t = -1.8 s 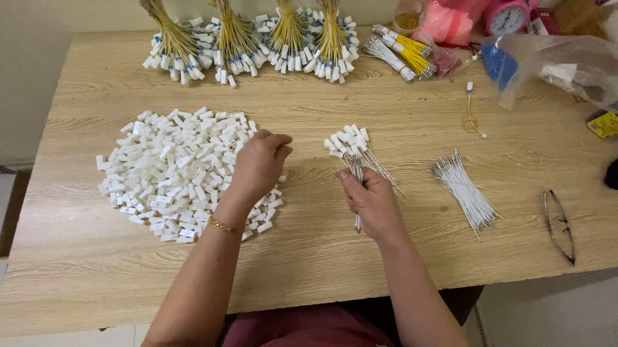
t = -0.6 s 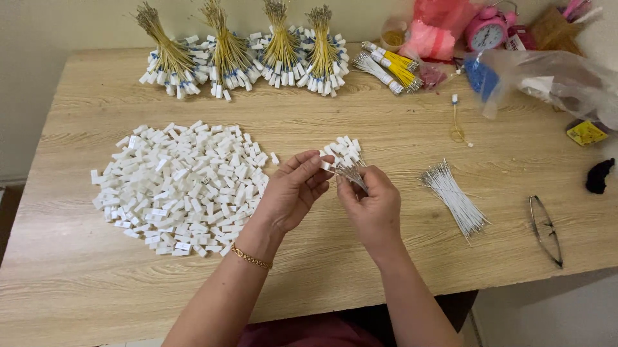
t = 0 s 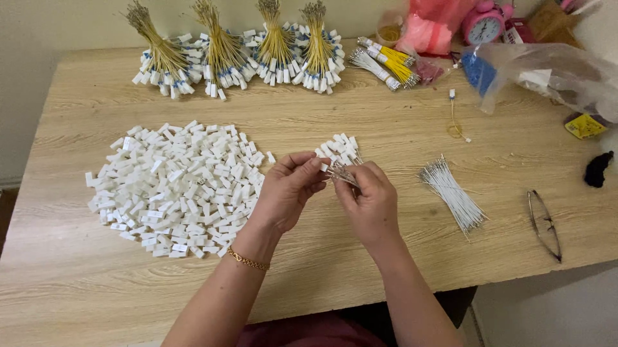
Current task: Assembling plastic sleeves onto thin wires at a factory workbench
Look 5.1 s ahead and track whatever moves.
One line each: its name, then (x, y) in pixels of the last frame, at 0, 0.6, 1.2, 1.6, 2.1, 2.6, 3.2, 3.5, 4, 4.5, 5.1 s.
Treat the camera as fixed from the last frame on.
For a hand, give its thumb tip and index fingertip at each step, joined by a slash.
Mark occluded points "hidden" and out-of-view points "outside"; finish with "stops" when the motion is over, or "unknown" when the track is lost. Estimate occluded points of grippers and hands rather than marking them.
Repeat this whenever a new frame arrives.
bundle of thin white wires: (347, 176) (346, 175) (353, 171) (405, 159) (361, 174) (340, 188) (346, 165) (350, 169) (350, 171) (355, 169) (346, 173)
left hand: (317, 159)/(315, 157) (321, 162)/(317, 159) (331, 157)/(325, 156) (333, 156)/(324, 147) (272, 160)/(267, 154) (273, 153)/(270, 154) (279, 156)/(277, 158) (306, 161)/(309, 151) (329, 165)/(332, 158) (326, 165)/(324, 154) (329, 162)/(330, 159)
right hand: (339, 176)/(341, 177) (332, 175)/(337, 176) (349, 166)/(347, 175) (404, 156)/(392, 169) (345, 175)/(346, 180) (329, 187)/(329, 195) (335, 163)/(337, 169) (336, 170)/(340, 173) (335, 172)/(338, 172) (338, 167)/(340, 175) (330, 175)/(332, 183)

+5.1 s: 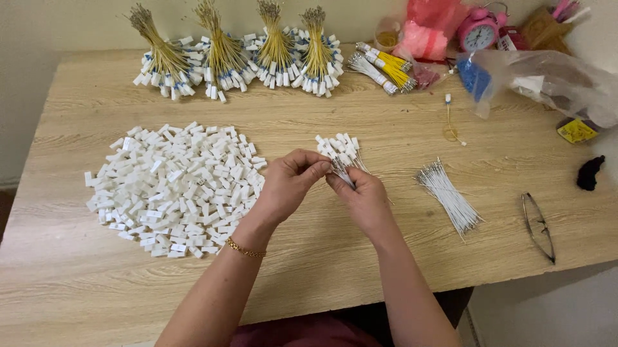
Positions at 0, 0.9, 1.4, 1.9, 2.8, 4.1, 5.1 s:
bundle of thin white wires: (344, 174) (351, 172) (344, 172) (346, 169) (374, 164) (354, 171) (352, 176)
white plastic sleeve: hidden (319, 165) (321, 168) (330, 170) (302, 159) stops
left hand: (327, 164)/(328, 160) (318, 164)/(318, 156) (315, 160)/(319, 160) (328, 161)/(328, 161) (299, 151)/(298, 145) (331, 167)/(331, 165) (317, 162)/(326, 163)
right hand: (328, 176)/(330, 184) (336, 171)/(338, 172) (335, 170)/(333, 172) (340, 176)/(337, 178) (364, 160)/(361, 169) (339, 174)/(341, 176) (336, 174)/(342, 184)

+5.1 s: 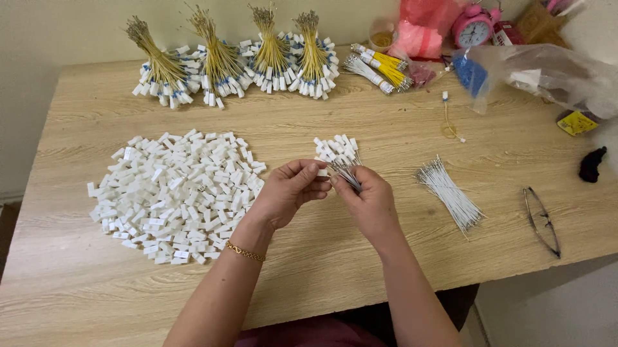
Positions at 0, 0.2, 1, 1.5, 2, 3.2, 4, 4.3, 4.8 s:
bundle of thin white wires: (350, 177) (348, 176) (345, 176) (340, 176) (402, 160) (338, 186) (345, 180) stops
white plastic sleeve: (323, 173) (320, 172) (322, 174) (324, 177) (305, 181) stops
left hand: (315, 165)/(323, 165) (310, 163)/(321, 165) (314, 166)/(321, 169) (320, 169)/(323, 172) (304, 159)/(304, 151) (321, 181)/(323, 177) (316, 172)/(321, 169) (320, 172)/(325, 173) (309, 165)/(317, 166)
right hand: (333, 176)/(339, 186) (334, 175)/(339, 185) (333, 177)/(335, 186) (330, 182)/(333, 189) (396, 158)/(386, 160) (324, 184)/(325, 186) (328, 180)/(330, 180) stops

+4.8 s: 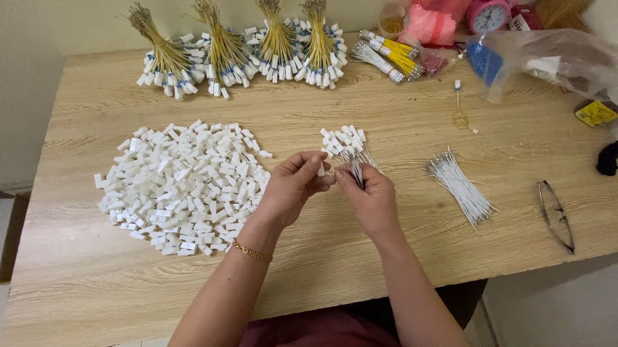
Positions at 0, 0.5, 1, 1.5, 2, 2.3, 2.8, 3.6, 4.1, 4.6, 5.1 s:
bundle of thin white wires: (356, 173) (358, 171) (356, 172) (347, 175) (349, 175) (356, 167) (380, 164) (355, 171) (359, 172) stops
left hand: (316, 156)/(324, 157) (316, 160)/(324, 151) (321, 170)/(325, 159) (317, 164)/(326, 162) (328, 165)/(331, 165) (329, 165)/(330, 164) (284, 153)/(283, 145) (336, 168)/(339, 163) (330, 165)/(335, 157) (328, 171)/(328, 154) (336, 177)/(333, 161)
right hand: (338, 171)/(340, 171) (344, 168)/(345, 171) (343, 171)/(346, 169) (334, 176)/(337, 172) (342, 172)/(341, 179) (350, 168)/(345, 174) (368, 159)/(365, 165) (345, 171)/(344, 177) (343, 169)/(345, 173) (350, 168)/(349, 177) (345, 177)/(347, 183)

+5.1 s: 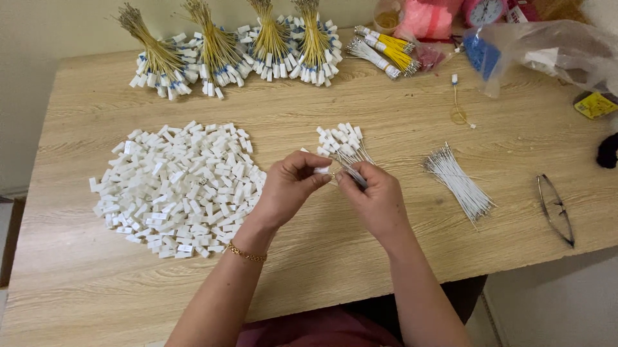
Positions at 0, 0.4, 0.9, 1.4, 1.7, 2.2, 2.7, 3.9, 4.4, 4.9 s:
bundle of thin white wires: (354, 174) (349, 175) (346, 175) (417, 150) (381, 168) (354, 175) stops
left hand: (331, 177)/(328, 161) (331, 180)/(331, 167) (332, 176)/(333, 165) (326, 174)/(329, 167) (294, 162)/(302, 147) (280, 186)/(277, 181) (321, 172)/(324, 162) (312, 154)/(319, 149) (316, 157)/(319, 156) (314, 155)/(316, 157)
right hand: (339, 177)/(342, 183) (336, 175)/(334, 178) (337, 175)/(338, 178) (411, 153)/(404, 152) (366, 166)/(368, 172) (342, 174)/(340, 183) (339, 176)/(339, 185) (336, 172)/(338, 180) (334, 177)/(341, 184) (336, 178)/(340, 182)

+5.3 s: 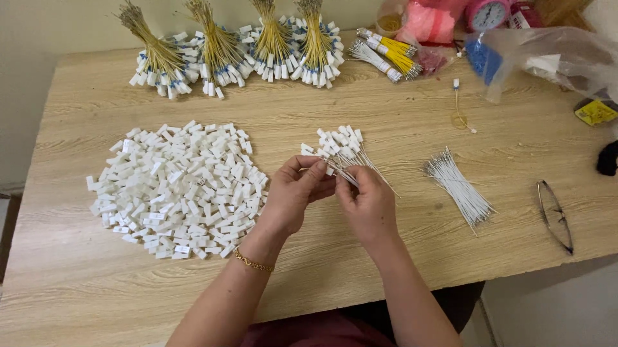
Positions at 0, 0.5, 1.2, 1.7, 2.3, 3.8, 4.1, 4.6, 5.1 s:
bundle of thin white wires: (348, 176) (348, 168) (376, 157) (353, 171) (352, 177) (347, 180) (347, 180) (344, 180) (341, 176)
white plastic sleeve: hidden hidden hidden hidden hidden (317, 165) (320, 167) (326, 170) (328, 171)
left hand: (322, 163)/(321, 164) (332, 158)/(328, 159) (315, 158)/(308, 144) (280, 194)/(282, 186) (326, 176)/(332, 165) (309, 156)/(314, 151) (311, 160)/(316, 152) (318, 165)/(319, 157) (320, 168)/(321, 160)
right hand: (340, 176)/(342, 176) (343, 171)/(345, 175) (369, 161)/(362, 164) (343, 172)/(340, 176) (335, 181)/(337, 182) (331, 173)/(331, 182) (334, 179)/(338, 188) (336, 179)/(336, 182) (336, 176)/(336, 182)

